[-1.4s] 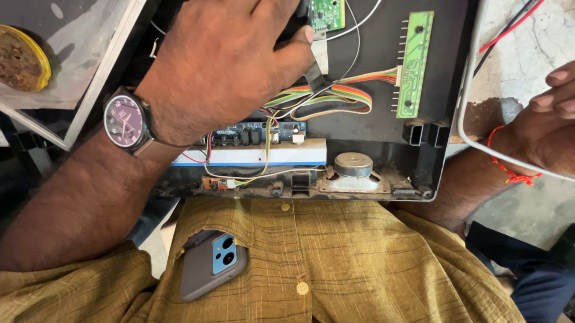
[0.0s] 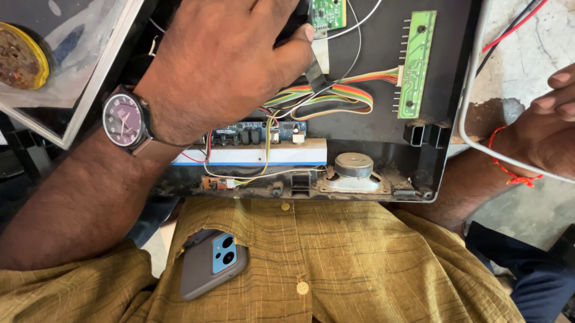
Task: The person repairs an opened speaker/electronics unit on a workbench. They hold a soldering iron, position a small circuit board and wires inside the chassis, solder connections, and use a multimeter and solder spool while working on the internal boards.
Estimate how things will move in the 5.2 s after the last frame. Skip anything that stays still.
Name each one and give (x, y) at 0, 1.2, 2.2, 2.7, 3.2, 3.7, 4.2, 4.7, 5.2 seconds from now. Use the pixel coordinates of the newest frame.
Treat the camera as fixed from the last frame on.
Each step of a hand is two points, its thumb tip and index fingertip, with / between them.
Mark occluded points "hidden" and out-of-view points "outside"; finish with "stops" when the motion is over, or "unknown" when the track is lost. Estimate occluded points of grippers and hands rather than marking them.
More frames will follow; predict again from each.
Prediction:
left hand: (281, 47)/(268, 47) (283, 59)/(269, 60) (281, 65)/(285, 55) (271, 57)/(305, 42) (273, 61)/(282, 52) (276, 62)/(274, 52) (274, 56)/(280, 52) (286, 57)/(319, 34) (285, 52)/(292, 36)
right hand: outside/(564, 112) outside/(554, 121) outside/(554, 122) outside/(541, 120) outside/(541, 120) outside/(547, 124) outside/(552, 123) outside/(546, 126) outside/(550, 123)

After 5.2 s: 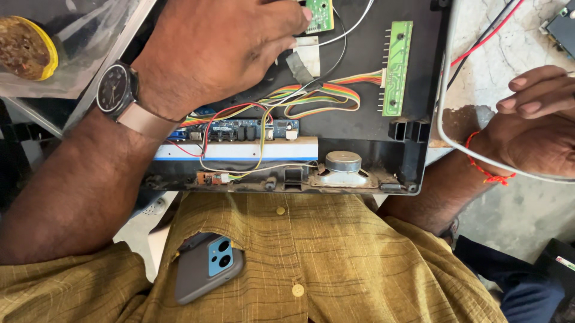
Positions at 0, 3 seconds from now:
left hand: (283, 44)/(290, 28) (337, 40)/(312, 39)
right hand: outside/(531, 117) outside/(555, 86)

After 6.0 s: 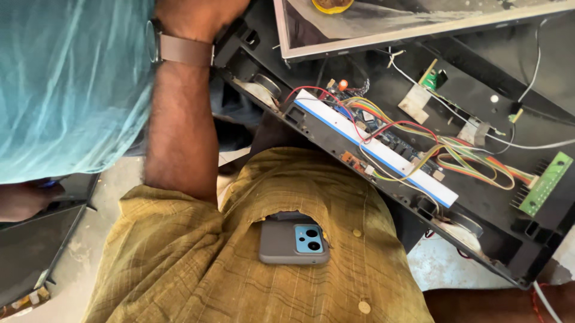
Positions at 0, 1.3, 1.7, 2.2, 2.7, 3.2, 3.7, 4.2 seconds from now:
green solder spool: hidden (266, 19) (442, 81) (429, 56) (430, 54) (434, 57) (435, 62) (445, 62)

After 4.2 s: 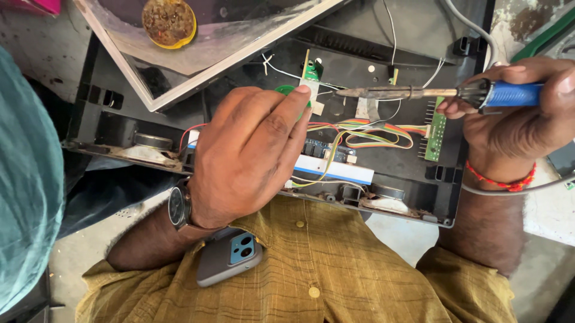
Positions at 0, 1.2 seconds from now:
blue-handled soldering iron: (464, 92) (533, 61)
left hand: (309, 112)/(311, 80) (247, 38)/(246, 29)
right hand: (569, 83)/(508, 95) outside/(521, 76)

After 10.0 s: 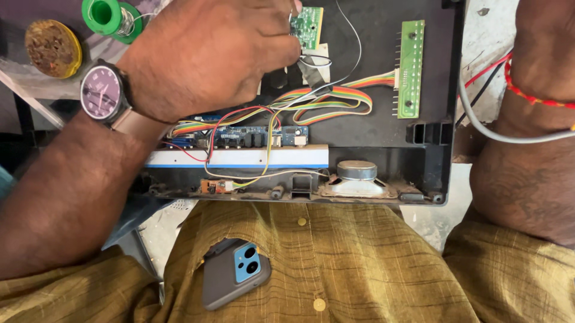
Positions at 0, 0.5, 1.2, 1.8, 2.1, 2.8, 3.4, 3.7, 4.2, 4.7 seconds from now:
thin white cable: (310, 64) (308, 69) (317, 61) (324, 61) (306, 53) (307, 59) (306, 61) (308, 59) (309, 53) (309, 52)
left hand: (262, 75)/(270, 62) (263, 75)/(266, 66) (280, 76)/(287, 53) (289, 62)/(313, 36) (281, 48)/(300, 39) (289, 55)/(302, 33) (279, 58)/(290, 41) (279, 58)/(285, 40) (281, 48)/(284, 29) (280, 47)/(281, 31)

